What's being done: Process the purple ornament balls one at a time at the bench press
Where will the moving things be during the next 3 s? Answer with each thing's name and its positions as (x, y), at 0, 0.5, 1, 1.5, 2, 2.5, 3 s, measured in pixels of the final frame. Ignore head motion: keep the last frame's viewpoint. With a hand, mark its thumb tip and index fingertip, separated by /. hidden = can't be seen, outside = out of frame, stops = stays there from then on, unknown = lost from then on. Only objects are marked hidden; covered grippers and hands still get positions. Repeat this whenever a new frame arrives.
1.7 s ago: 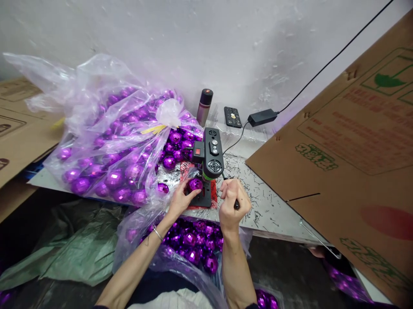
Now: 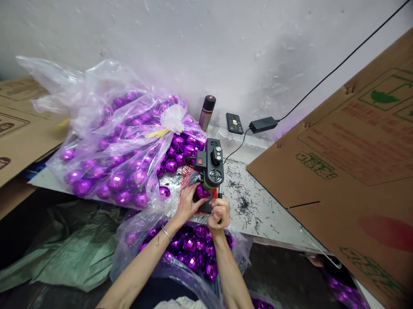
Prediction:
purple ornament ball: (203, 192) (198, 213) hidden hidden hidden hidden hidden
purple ornament ball: (171, 167) (171, 167) (176, 176) (181, 186) (196, 194) (203, 191) (202, 191)
black-handled press lever: (219, 215) (234, 212) (230, 213) (230, 213) (231, 213) (231, 214) (226, 215)
left hand: (206, 197)/(201, 183) (204, 222)/(193, 195) (184, 169)/(176, 164) (188, 188)/(183, 173) (202, 199)/(196, 184) (206, 197)/(202, 182) (206, 198)/(200, 183)
right hand: (220, 210)/(210, 214) (232, 196)/(220, 208) (228, 199)/(219, 212) (227, 200)/(218, 213) (228, 200)/(219, 211) (228, 201)/(218, 211) (224, 205)/(214, 212)

